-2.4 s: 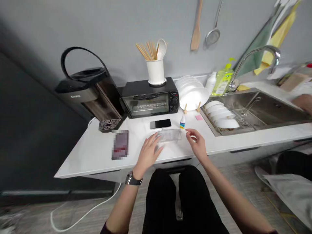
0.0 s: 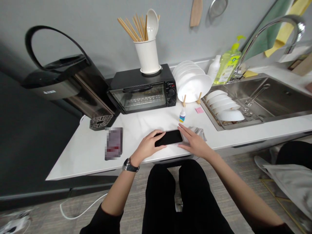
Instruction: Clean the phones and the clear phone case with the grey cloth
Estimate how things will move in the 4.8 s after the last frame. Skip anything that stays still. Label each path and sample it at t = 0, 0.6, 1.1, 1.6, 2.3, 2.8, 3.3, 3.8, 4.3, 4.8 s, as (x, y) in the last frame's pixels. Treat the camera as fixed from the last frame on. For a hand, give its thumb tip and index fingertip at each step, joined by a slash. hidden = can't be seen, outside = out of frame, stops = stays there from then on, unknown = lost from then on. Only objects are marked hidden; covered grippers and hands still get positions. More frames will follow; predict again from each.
black smartphone: (168, 138) (170, 138) (172, 139) (159, 145) (145, 126) stops
grey cloth: (198, 134) (198, 134) (198, 134) (196, 136) (179, 137) (166, 139) (165, 137) (163, 136) (161, 142) (162, 148)
left hand: (166, 146)/(168, 133) (167, 146)/(171, 134) (167, 146)/(170, 133) (156, 151)/(156, 139) (171, 135)/(170, 125) (165, 137)/(164, 138) (159, 134)/(157, 135) (157, 133)/(156, 138) (152, 153)/(156, 151) (152, 149)/(152, 153)
right hand: (180, 146)/(177, 128) (180, 143)/(175, 130) (178, 142)/(173, 133) (190, 138)/(187, 132) (180, 132)/(178, 133) (168, 135)/(169, 132) (168, 134)/(169, 131) (169, 131)/(170, 131) (175, 146)/(171, 145) (170, 140)/(170, 141)

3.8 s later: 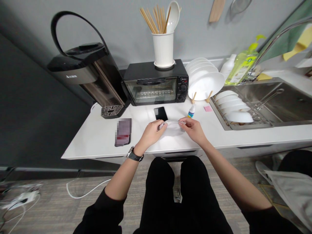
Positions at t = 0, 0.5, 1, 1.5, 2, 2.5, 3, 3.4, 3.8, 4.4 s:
grey cloth: (173, 127) (171, 133) (170, 139) (169, 145) (169, 142) (170, 137) stops
left hand: (167, 125)/(165, 130) (161, 143)/(165, 141) (160, 140)/(159, 143) (163, 153)/(166, 145) (165, 133)/(166, 122) (166, 140)/(168, 127) (162, 144)/(165, 130) (165, 130)/(165, 119) (170, 138)/(172, 122) (159, 138)/(159, 124)
right hand: (179, 123)/(178, 125) (184, 138)/(180, 137) (178, 133)/(177, 134) (182, 149)/(179, 147) (172, 141)/(169, 131) (176, 140)/(172, 128) (170, 134)/(168, 122) (170, 132)/(168, 121) (174, 141)/(172, 123) (181, 146)/(179, 129)

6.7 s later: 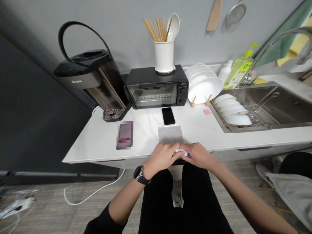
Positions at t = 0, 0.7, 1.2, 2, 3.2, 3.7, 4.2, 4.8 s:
small white spray bottle with colourful label: (184, 153) (201, 127) (201, 126) (195, 130) (182, 133) (181, 134) (181, 135) (198, 118)
small clear bottle cap: (178, 151) (185, 113) (189, 111) hidden hidden hidden hidden hidden
left hand: (184, 152)/(179, 151) (187, 117)/(188, 114) (188, 116)/(189, 109) (153, 133)/(156, 127) (166, 145)/(162, 128) (166, 145)/(165, 132) (166, 145)/(165, 132) (182, 121)/(184, 112)
right hand: (178, 154)/(179, 152) (194, 127)/(195, 127) (196, 126)/(196, 126) (190, 132)/(190, 121) (179, 136)/(171, 130) (179, 136)/(171, 131) (181, 137)/(173, 132) (193, 120)/(195, 113)

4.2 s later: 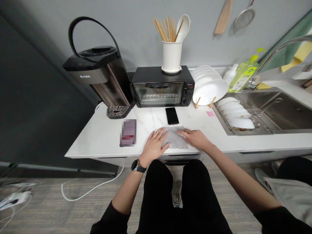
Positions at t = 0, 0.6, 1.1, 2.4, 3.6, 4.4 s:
small white spray bottle with colourful label: (185, 135) (203, 119) (202, 119) (199, 117) stops
left hand: (169, 144)/(169, 132) (186, 121)/(188, 112) (192, 111)/(195, 108) (185, 132)/(185, 121) (171, 114)/(167, 111) (170, 120)/(171, 108)
right hand: (184, 137)/(177, 132) (197, 121)/(200, 114) (197, 121)/(197, 119) (195, 120)/(197, 115) unknown

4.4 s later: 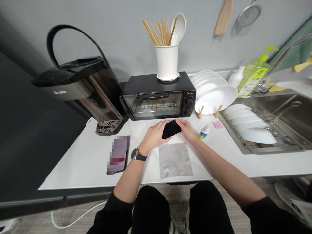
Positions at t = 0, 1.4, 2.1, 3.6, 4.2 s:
clear phone case: hidden (172, 125) (172, 125) (179, 135) (176, 136)
left hand: (170, 137)/(170, 122) (171, 133)/(165, 115) (173, 133)/(165, 114) (173, 138)/(175, 123) (170, 130)/(172, 122)
right hand: (176, 119)/(173, 124) (179, 118)/(174, 122) (179, 117)/(175, 121) (182, 117)/(177, 122) (181, 118)/(177, 122)

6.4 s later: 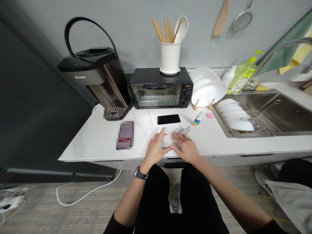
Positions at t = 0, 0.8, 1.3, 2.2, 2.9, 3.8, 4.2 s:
grey cloth: (178, 135) (170, 143) (179, 138) (174, 143) (174, 142) (184, 139) (177, 140)
right hand: (170, 147)/(170, 137) (164, 153)/(162, 145) (171, 147)/(172, 137) (168, 154)/(166, 147) (170, 154)/(168, 148) (178, 146)/(177, 139) (173, 151)/(171, 145)

